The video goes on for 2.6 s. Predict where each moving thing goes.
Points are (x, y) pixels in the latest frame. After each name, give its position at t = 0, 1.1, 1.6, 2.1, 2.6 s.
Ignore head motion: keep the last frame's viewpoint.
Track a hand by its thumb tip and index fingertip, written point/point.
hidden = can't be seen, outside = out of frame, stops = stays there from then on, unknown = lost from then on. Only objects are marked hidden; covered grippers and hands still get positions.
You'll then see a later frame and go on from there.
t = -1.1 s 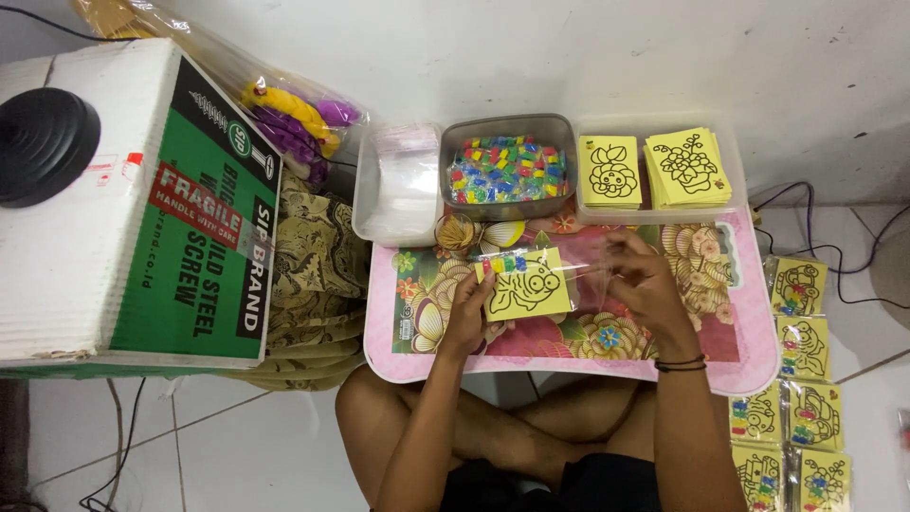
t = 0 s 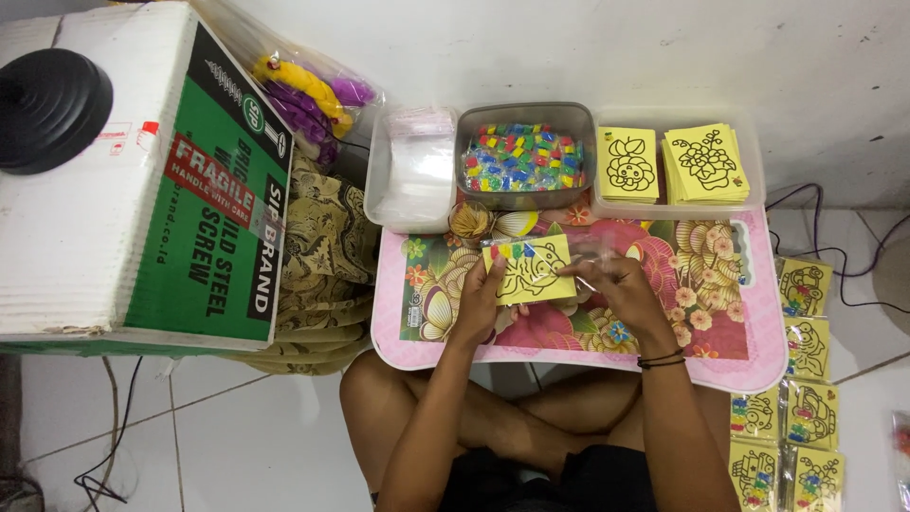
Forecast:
clear plastic packet with yellow fish picture card and colored pieces: (532, 270) (528, 262) (553, 261) (558, 290) (559, 293)
left hand: (502, 258)/(519, 265) (497, 255)/(515, 257) (511, 268)/(527, 268) (532, 281)/(526, 257) (525, 280)/(527, 258)
right hand: (579, 265)/(563, 269) (608, 248)/(551, 267) (586, 260)/(623, 223) (592, 272)/(617, 223) (599, 269)/(611, 240)

